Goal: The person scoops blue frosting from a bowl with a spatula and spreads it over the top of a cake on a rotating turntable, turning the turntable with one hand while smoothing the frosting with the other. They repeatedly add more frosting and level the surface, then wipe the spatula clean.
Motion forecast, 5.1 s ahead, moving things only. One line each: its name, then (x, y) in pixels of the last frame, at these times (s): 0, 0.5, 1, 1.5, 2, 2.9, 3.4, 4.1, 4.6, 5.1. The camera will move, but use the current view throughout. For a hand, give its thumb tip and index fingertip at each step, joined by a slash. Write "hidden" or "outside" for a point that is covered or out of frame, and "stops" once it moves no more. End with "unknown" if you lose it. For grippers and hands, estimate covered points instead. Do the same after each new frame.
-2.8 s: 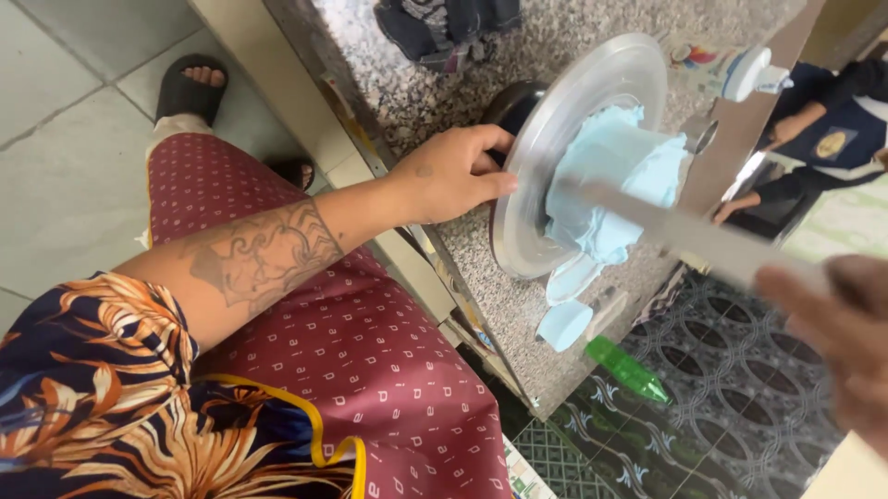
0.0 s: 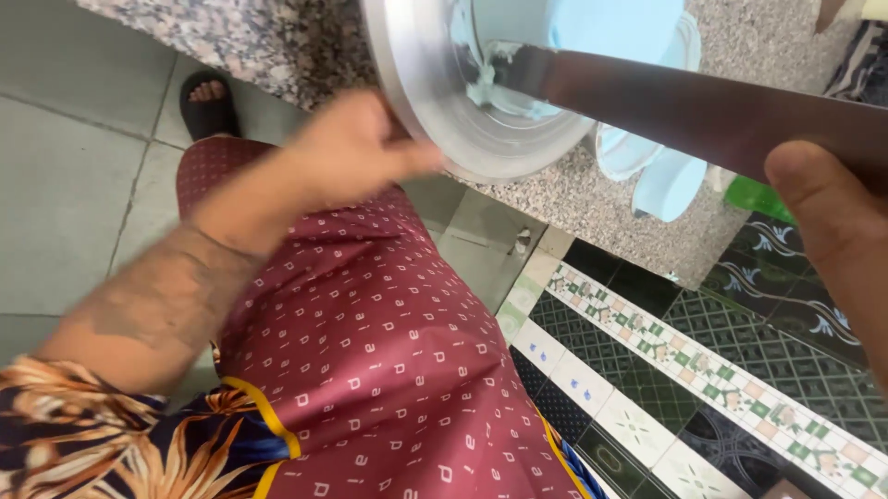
long metal icing spatula with black handle: (721, 122) (718, 138) (715, 151) (701, 137) (703, 163) (621, 244) (538, 218) (473, 268) (515, 167) (494, 171)
round metal cake turntable: (506, 62) (520, 52) (540, 52) (508, 35) (535, 46) (492, 35) outside outside outside outside
large blue frosted cake: (576, 35) (608, 32) (626, 31) (603, 21) (627, 35) (553, 30) outside outside outside outside
left hand: (437, 154)/(451, 99) (469, 171)/(468, 116) (471, 159)/(469, 107) (437, 125)/(436, 82) (453, 116)/(455, 73) outside (274, 152)/(296, 153) (304, 127)/(319, 137) outside (254, 136)/(265, 111)

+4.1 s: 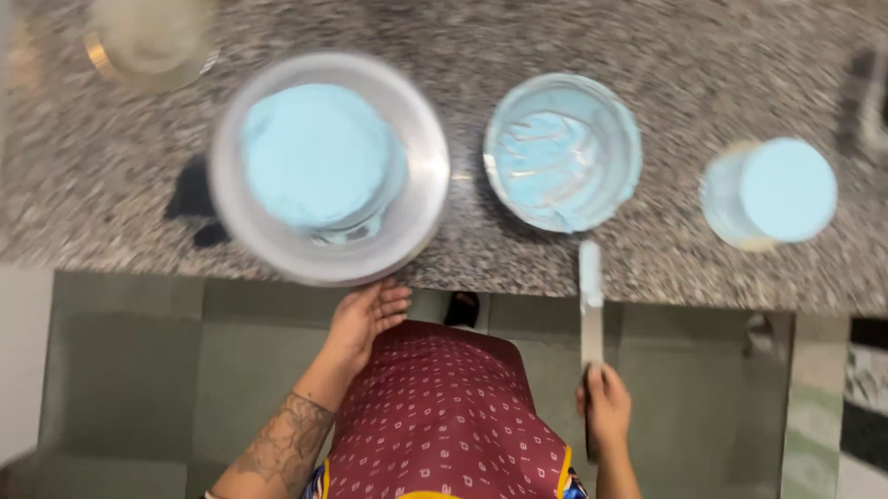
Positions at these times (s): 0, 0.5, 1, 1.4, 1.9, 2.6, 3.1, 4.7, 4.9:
long metal icing spatula with black handle: (591, 340) (504, 248) (484, 260) (485, 261) (620, 288) (615, 231) (605, 229) hidden hidden
round metal cake turntable: (330, 169) (354, 191) (332, 200) (330, 199) (339, 280) stops
large blue frosted cake: (320, 158) (353, 178) (338, 187) (343, 184) (380, 241) stops
dark wiping cloth: (194, 201) (194, 201) (194, 201) (194, 201) (194, 201) (194, 201) (194, 201) (155, 224) (165, 214)
left hand: (377, 282)/(395, 283) (247, 145)/(266, 142) (328, 302)/(343, 285) (412, 356)/(412, 316) (442, 338)/(444, 321) (513, 199)/(554, 216) (521, 200)/(563, 218) (216, 208)/(178, 194) (223, 204)/(189, 192)
right hand: (593, 369)/(585, 369) (525, 306)/(542, 265) (512, 306)/(520, 264) (510, 306)/(520, 265) (611, 331)/(623, 304) (651, 310)/(642, 264) (622, 278)/(615, 264) unknown

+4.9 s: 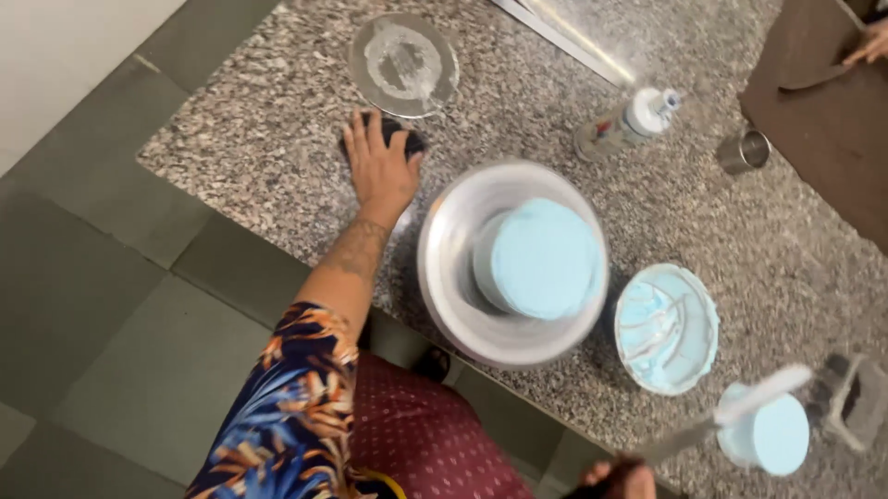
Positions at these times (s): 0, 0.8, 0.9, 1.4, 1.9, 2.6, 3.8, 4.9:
long metal icing spatula with black handle: hidden (365, 271) (380, 307) (591, 376) (716, 428) (590, 370) (589, 389) (786, 446)
round metal cake turntable: (513, 263) (513, 263) (513, 263) (477, 267) (558, 266) (596, 278) stops
large blue frosted cake: (541, 259) (541, 259) (541, 259) (482, 253) (560, 273) (577, 274) stops
dark wiping cloth: (393, 139) (355, 247) (349, 257) (400, 236) (446, 217) stops
left hand: (419, 156)/(403, 131) (379, 244)/(364, 229) (364, 242)/(366, 244) (395, 185)/(382, 180) (469, 239)/(472, 253) (631, 478)/(618, 453) (627, 478)/(613, 456) (548, 430)/(544, 410)

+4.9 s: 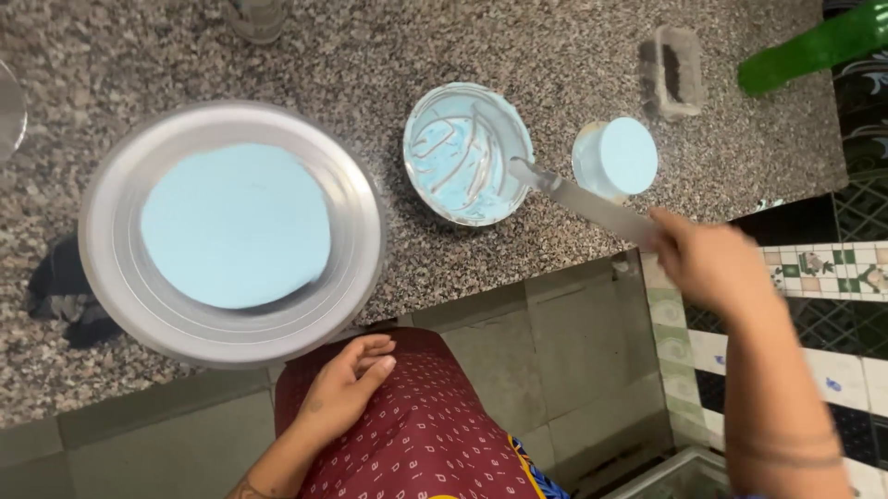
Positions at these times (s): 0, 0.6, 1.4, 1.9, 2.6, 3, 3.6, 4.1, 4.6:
long metal icing spatula with black handle: (604, 213) (702, 227) (374, 260) (367, 283) (371, 245) (347, 271) (368, 242) (338, 304) (362, 250)
round metal cake turntable: (232, 233) (220, 244) (215, 233) (191, 236) (181, 231) (185, 228) (181, 233) (189, 252) (179, 232)
large blue frosted cake: (236, 225) (245, 216) (243, 205) (221, 205) (207, 208) (208, 210) (189, 220) (184, 239) (178, 227)
left hand: (390, 363)/(387, 340) (215, 334)/(233, 325) (240, 322)/(259, 315) (121, 338)/(213, 308) (109, 320)/(201, 277) (102, 314)/(186, 275) (89, 316)/(181, 284) (61, 258)/(120, 224) (189, 309)/(215, 289)
right hand: (655, 245)/(653, 214) (676, 243)/(666, 233) (472, 316)/(432, 288) (469, 340)/(422, 306) (474, 318)/(429, 286) (457, 342)/(411, 309) (467, 327)/(419, 297) (430, 365)/(388, 330) (441, 322)/(410, 278)

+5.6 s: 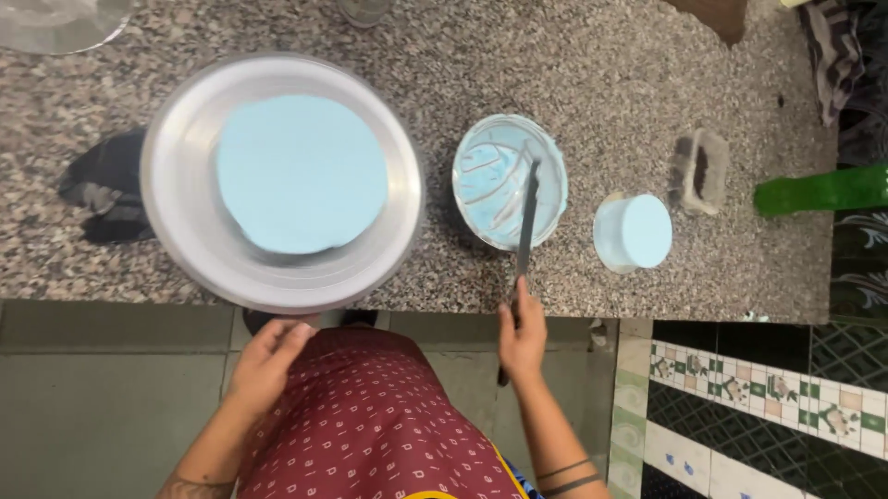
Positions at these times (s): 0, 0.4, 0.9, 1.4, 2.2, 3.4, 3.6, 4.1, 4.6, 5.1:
long metal icing spatula with black handle: (524, 249) (524, 317) (503, 345) (533, 239) (4, 348) (537, 346) (608, 346) (589, 298) (553, 276) (461, 351)
round metal cake turntable: (283, 183) (273, 203) (270, 228) (204, 266) (204, 266) (204, 266) (307, 298) (274, 307) (288, 269) (288, 269)
large blue frosted cake: (302, 173) (282, 193) (258, 222) (175, 259) (175, 259) (175, 259) (325, 303) (288, 312) (295, 269) (295, 269)
dark wiping cloth: (105, 187) (105, 187) (105, 187) (63, 254) outside (150, 236) (124, 214) stops
left hand: (306, 331)/(315, 324) (227, 328)/(253, 322) (166, 265)/(187, 253) (117, 237)/(89, 205) outside (155, 188)/(153, 174) (187, 135)/(210, 147) (224, 379)/(229, 363) (470, 439)/(464, 352) (466, 396)/(484, 386)
right hand: (501, 309)/(516, 279) (512, 375)/(525, 348) (499, 399)/(493, 406) (493, 302)/(487, 304) (112, 390)/(59, 333) unknown

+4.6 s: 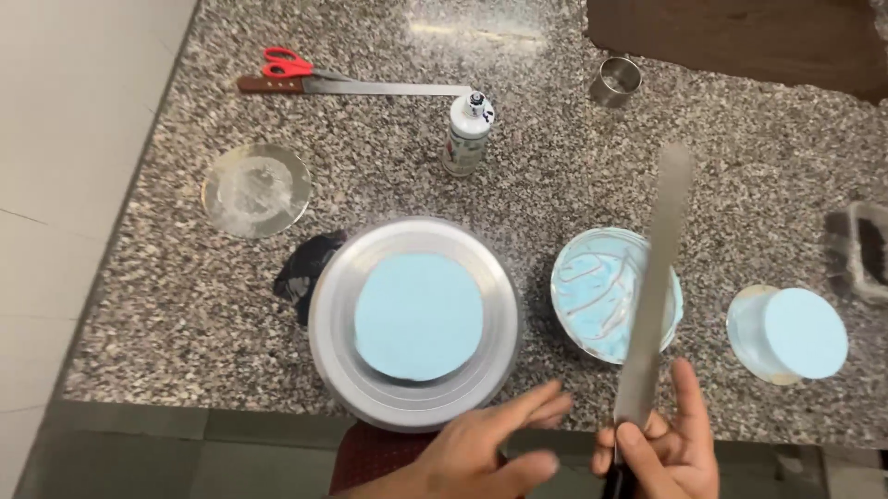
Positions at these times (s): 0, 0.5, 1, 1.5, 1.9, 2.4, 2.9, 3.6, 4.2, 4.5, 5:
long metal icing spatula with black handle: (648, 326) (545, 388) (525, 393) (522, 389) (527, 390) (532, 392) (528, 400) stops
left hand: (541, 463)/(546, 388) (539, 421)/(562, 420) (525, 424)/(539, 427) (517, 417)/(531, 418) (520, 415)/(537, 414) (518, 418)/(537, 417) (513, 424)/(532, 422) (508, 429)/(526, 427) stops
right hand: (635, 430)/(659, 370) (542, 484)/(558, 472) (517, 491)/(539, 487) (514, 483)/(533, 477) (520, 478)/(537, 475) (533, 471)/(542, 476) (526, 479)/(541, 480) stops

